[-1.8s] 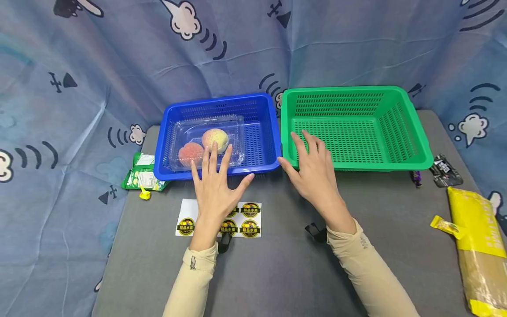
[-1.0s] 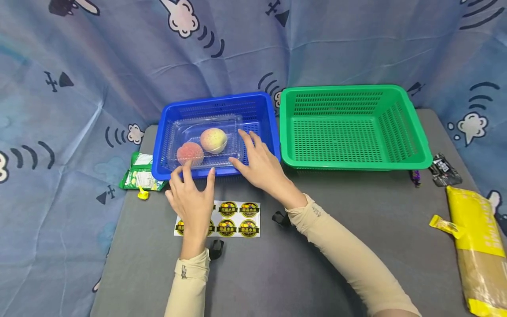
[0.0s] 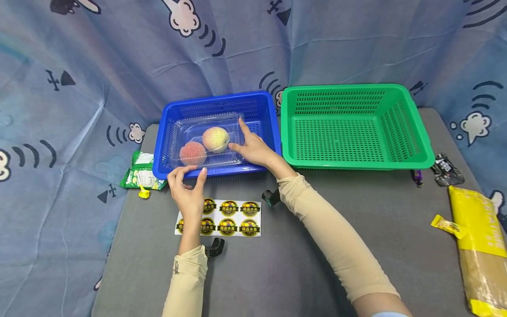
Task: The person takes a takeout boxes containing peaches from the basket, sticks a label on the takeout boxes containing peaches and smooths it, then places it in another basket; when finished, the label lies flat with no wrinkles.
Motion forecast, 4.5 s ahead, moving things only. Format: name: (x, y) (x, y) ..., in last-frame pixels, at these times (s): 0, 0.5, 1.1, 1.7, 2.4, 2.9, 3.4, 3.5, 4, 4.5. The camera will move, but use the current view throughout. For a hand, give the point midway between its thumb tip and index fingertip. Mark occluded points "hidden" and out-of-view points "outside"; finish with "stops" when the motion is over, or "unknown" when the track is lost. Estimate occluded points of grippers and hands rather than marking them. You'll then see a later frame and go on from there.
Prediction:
clear plastic box of peaches: (208, 142) (210, 140) (209, 127) (229, 122) (279, 135) (312, 163) (320, 189) (321, 192) (317, 198) (316, 204)
right hand: (243, 131) (246, 128) (252, 120) (276, 115) (332, 131) (369, 161) (383, 190) (382, 195) (374, 199) (372, 203)

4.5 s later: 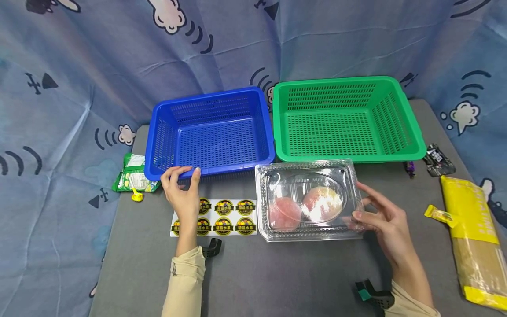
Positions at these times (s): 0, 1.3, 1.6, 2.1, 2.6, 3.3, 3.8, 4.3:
left hand: (205, 169) (205, 169) (205, 170) (204, 172) (193, 186) (196, 204) stops
right hand: (365, 197) (362, 203) (366, 201) (344, 201) (316, 208) (305, 216) stops

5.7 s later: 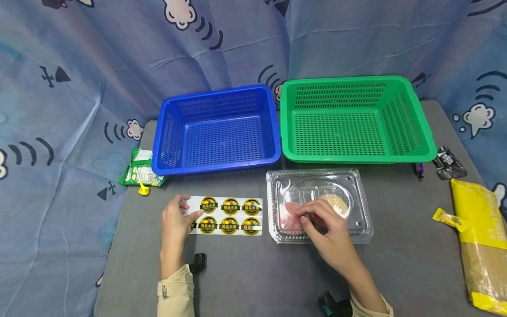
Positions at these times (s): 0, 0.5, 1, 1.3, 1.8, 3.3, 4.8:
white sheet of stickers: (219, 216) (220, 215) (226, 212) (228, 212) (225, 207) (229, 216) (226, 213)
round yellow and black label: (208, 205) (209, 205) (213, 205) (216, 202) (218, 197) (227, 207) (304, 203)
left hand: (204, 204) (204, 204) (208, 204) (212, 201) (211, 197) (222, 197) (197, 197)
right hand: (307, 217) (306, 217) (306, 217) (299, 216) (269, 207) (247, 207) (319, 195)

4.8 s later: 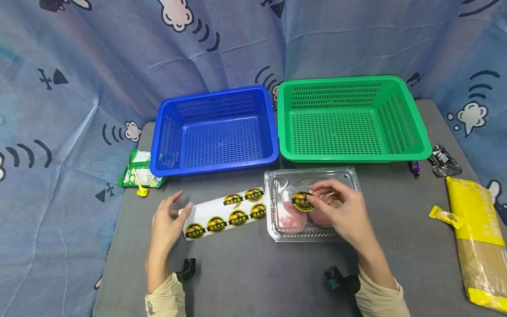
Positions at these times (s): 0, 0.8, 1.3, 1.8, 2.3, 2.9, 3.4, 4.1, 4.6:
round yellow and black label: (303, 202) (314, 202) stops
left hand: (196, 198) (222, 194) (260, 198) (275, 199) (281, 201) stops
right hand: (317, 194) (326, 193) (323, 194) (324, 194) (325, 193) (325, 193) (325, 193) (325, 193) (332, 190)

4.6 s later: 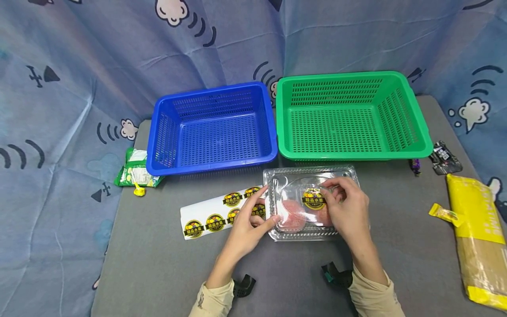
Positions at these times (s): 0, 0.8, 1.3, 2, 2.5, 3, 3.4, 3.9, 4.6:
clear plastic box of peaches: (315, 203) (316, 202) (316, 210) (358, 221) (373, 171) (361, 119) (346, 114) (337, 113) hidden
round yellow and black label: (314, 199) (315, 200) (314, 207) (349, 214) (365, 165) (355, 115) (343, 108) (336, 106) hidden
left hand: (282, 202) (283, 203) (283, 206) (301, 202) (313, 164) (311, 121) (310, 110) (308, 106) unknown
right hand: (332, 188) (394, 147) stops

